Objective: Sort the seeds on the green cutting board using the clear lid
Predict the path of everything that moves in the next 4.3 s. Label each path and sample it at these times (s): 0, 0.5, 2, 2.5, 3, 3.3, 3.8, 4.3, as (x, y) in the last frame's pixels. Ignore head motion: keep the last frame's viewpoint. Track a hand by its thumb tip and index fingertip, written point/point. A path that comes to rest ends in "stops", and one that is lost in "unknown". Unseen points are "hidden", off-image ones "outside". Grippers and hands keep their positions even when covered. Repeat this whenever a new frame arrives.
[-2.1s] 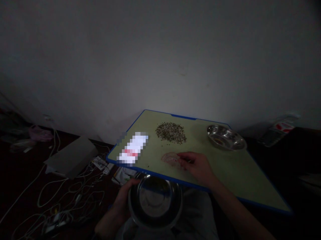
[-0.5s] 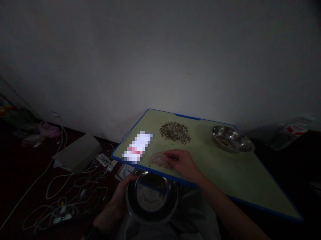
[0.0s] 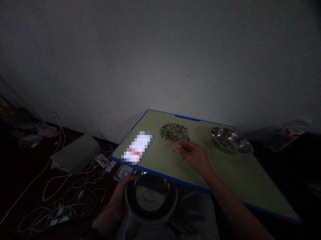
clear semicircular plastic lid: (175, 147) (178, 152) (169, 153) (165, 167) (159, 164) (162, 164) (183, 159) (182, 151)
round stainless steel bowl: (151, 197) (153, 197) (154, 199) (154, 198) (152, 197) (153, 197) (160, 200) (165, 204)
left hand: (140, 179)/(144, 182) (141, 179)/(144, 182) (143, 179)/(146, 180) (142, 179)/(146, 183) (141, 179)/(145, 182) (140, 180)/(144, 182) (147, 185)/(150, 189) (152, 189)/(155, 194)
right hand: (181, 149)/(179, 145) (186, 153)/(182, 149) (174, 152)/(172, 150) (174, 167)/(170, 164) (166, 164)/(162, 161) (171, 164)/(167, 160) (192, 160)/(189, 156) (189, 150)/(186, 148)

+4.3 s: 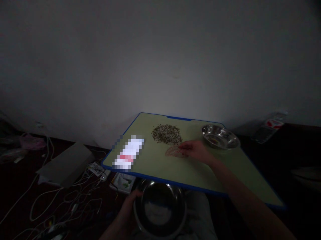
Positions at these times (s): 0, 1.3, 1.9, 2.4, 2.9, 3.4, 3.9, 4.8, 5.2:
clear semicircular plastic lid: (175, 152) (184, 131) (180, 134) (179, 135) (177, 136) (175, 138) (175, 139) (174, 141) (174, 142)
left hand: (147, 194)/(149, 199) (149, 193)/(152, 189) (151, 194)/(155, 189) (151, 192)/(156, 189) unknown
right hand: (182, 151)/(179, 148) (187, 133)/(187, 133) (183, 135)/(182, 135) (184, 136)/(182, 134) (182, 137)/(180, 136) (182, 138)/(179, 137) (181, 139)/(179, 137) (178, 141)/(176, 139) (178, 142)/(176, 140)

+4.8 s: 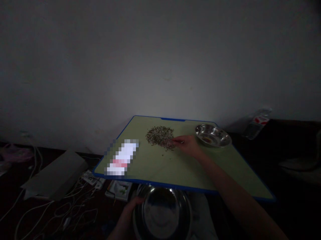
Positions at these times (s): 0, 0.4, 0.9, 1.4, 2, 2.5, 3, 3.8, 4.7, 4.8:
clear semicircular plastic lid: (169, 143) (168, 144) (168, 144) (168, 146) (167, 147) (167, 148) (167, 149) (173, 151) (175, 147) (175, 147)
right hand: (173, 142)/(171, 141) (173, 144)/(170, 142) (172, 144)/(170, 142) (172, 144)/(170, 143) (172, 145)/(169, 144) (172, 147)/(170, 144) (172, 148)/(169, 145) (178, 149)/(175, 146) (180, 147)/(180, 145) (180, 147)/(179, 146)

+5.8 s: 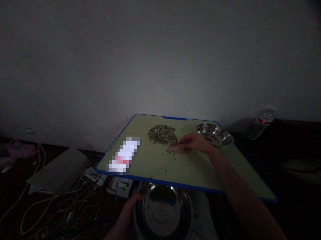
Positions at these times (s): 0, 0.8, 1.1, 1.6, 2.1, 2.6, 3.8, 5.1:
clear semicircular plastic lid: (176, 148) (174, 148) (175, 149) (183, 145) (183, 150) (180, 151) (176, 151) (193, 155)
right hand: (180, 147)/(179, 146) (180, 147)/(178, 145) (179, 148)/(178, 146) (185, 146)/(185, 144) (188, 150)/(187, 147) (187, 151)/(186, 149) (181, 151)/(181, 149) (201, 155)/(198, 152)

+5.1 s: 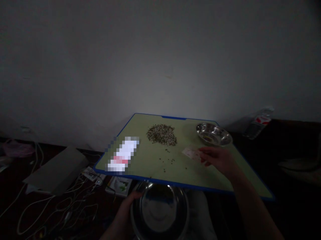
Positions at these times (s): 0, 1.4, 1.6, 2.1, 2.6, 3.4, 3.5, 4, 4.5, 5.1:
clear semicircular plastic lid: (192, 154) (183, 169) (187, 159) (174, 162) (167, 171) (164, 161) (164, 163) (158, 172) (171, 150) (170, 137)
round stainless steel bowl: (160, 208) (165, 211) (160, 209) (158, 208) (157, 209) (153, 208) (153, 208) (152, 207) (155, 208) (156, 206)
left hand: (146, 194)/(151, 196) (149, 196)/(154, 200) (146, 194)/(150, 199) (142, 192)/(147, 198) (142, 192)/(145, 198) (138, 191)/(143, 194) (138, 191)/(143, 194) (138, 190)/(142, 195) (141, 191)/(144, 198) (140, 191)/(142, 192)
right hand: (200, 154)/(197, 151) (191, 171)/(187, 166) (194, 158)/(191, 155) (181, 162)/(178, 159) (176, 170)/(171, 166) (172, 159)/(169, 155) (171, 162)/(167, 158) (168, 168)/(163, 166) (176, 147)/(172, 146) (172, 136)/(170, 134)

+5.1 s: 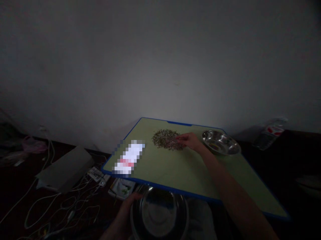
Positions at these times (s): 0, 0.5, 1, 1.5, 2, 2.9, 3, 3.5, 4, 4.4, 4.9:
clear semicircular plastic lid: (175, 143) (176, 141) (173, 143) (172, 144) (171, 145) (170, 146) (170, 146) (170, 147) (169, 149) stops
left hand: (144, 195)/(146, 196) (142, 191)/(143, 185) (143, 196)/(143, 192) (143, 197)/(145, 193) (144, 196)/(148, 193) (143, 196)/(145, 197) (144, 193)/(146, 190) (145, 197)/(148, 198) (144, 195)/(146, 197) (146, 197)/(148, 201) (146, 197)/(149, 202)
right hand: (177, 141)/(175, 139) (181, 138)/(180, 136) (179, 141)/(177, 139) (177, 144)/(174, 141) (176, 144)/(173, 142) (175, 145)/(172, 143) (175, 145)/(172, 144) (174, 146)/(171, 144) (173, 148)/(170, 146) stops

